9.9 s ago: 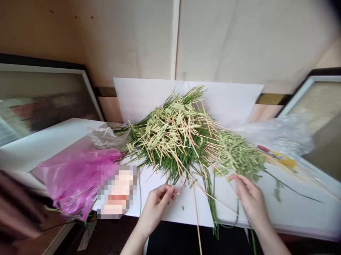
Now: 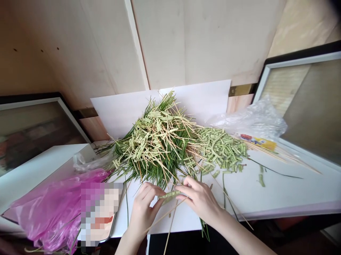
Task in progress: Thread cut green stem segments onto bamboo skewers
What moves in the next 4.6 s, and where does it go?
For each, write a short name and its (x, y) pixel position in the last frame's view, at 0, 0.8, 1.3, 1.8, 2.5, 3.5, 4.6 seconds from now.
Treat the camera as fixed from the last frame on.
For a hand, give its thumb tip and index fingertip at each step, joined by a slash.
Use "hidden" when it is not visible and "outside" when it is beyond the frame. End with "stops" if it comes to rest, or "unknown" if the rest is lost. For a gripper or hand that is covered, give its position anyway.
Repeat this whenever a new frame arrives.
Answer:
bamboo skewer: (170, 211) (206, 241) outside (247, 242) (189, 190) (170, 192) (194, 192)
long pale green stem: (173, 194) (191, 224) outside (292, 203) (202, 216) (188, 192) (205, 201)
left hand: (164, 195)/(164, 198) (190, 228)/(187, 244) outside (169, 238)/(165, 240) (188, 223)/(187, 201) (183, 193)/(181, 198) (178, 204)/(179, 189)
right hand: (179, 194)/(175, 190) (194, 223)/(190, 218) outside (264, 210)/(252, 208) (180, 206)/(174, 179) (184, 192)/(185, 198) (200, 207)/(197, 207)

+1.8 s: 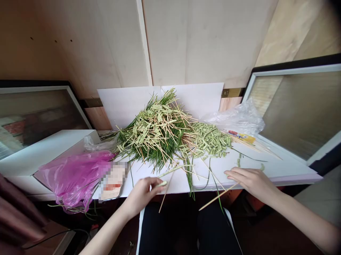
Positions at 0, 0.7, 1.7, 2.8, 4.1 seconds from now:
bamboo skewer: (220, 196) (182, 163) (168, 166) (186, 161) (185, 174)
long pale green stem: (250, 168) (190, 178) (181, 165) (193, 167) (177, 167)
left hand: (166, 187)/(163, 191) (180, 179)/(180, 167) (177, 163)/(176, 169) (173, 171)/(174, 161) (179, 165)/(174, 176)
right hand: (233, 174)/(226, 175) (175, 171)/(171, 157) (178, 166)/(178, 170) (189, 169)/(187, 172) (180, 165)/(181, 172)

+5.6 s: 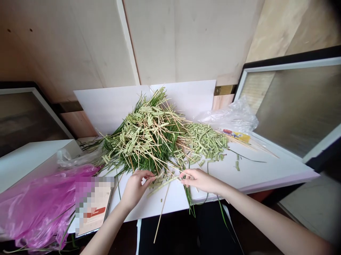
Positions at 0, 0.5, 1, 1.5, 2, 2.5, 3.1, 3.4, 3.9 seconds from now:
bamboo skewer: (185, 178) (187, 174) (155, 162) (172, 181) (213, 233) (201, 187) (177, 170) (176, 165) hidden
long pale green stem: (166, 183) (166, 180) (166, 164) (173, 184) (192, 238) (226, 216) (195, 192) (184, 178) (174, 179)
left hand: (157, 178)/(157, 179) (151, 189)/(152, 190) (160, 162)/(160, 162) (174, 187)/(172, 193) (191, 244)/outside (157, 188)/(157, 184) (179, 186)/(173, 189) (170, 177)/(170, 178) (172, 178)/(174, 187)
right hand: (180, 181)/(178, 180) (178, 173)/(178, 175) (165, 164)/(167, 171) (171, 185)/(172, 193) (197, 240)/(193, 239) (190, 197)/(185, 189) (172, 177)/(167, 180) (172, 172)/(177, 183) (174, 179)/(177, 187)

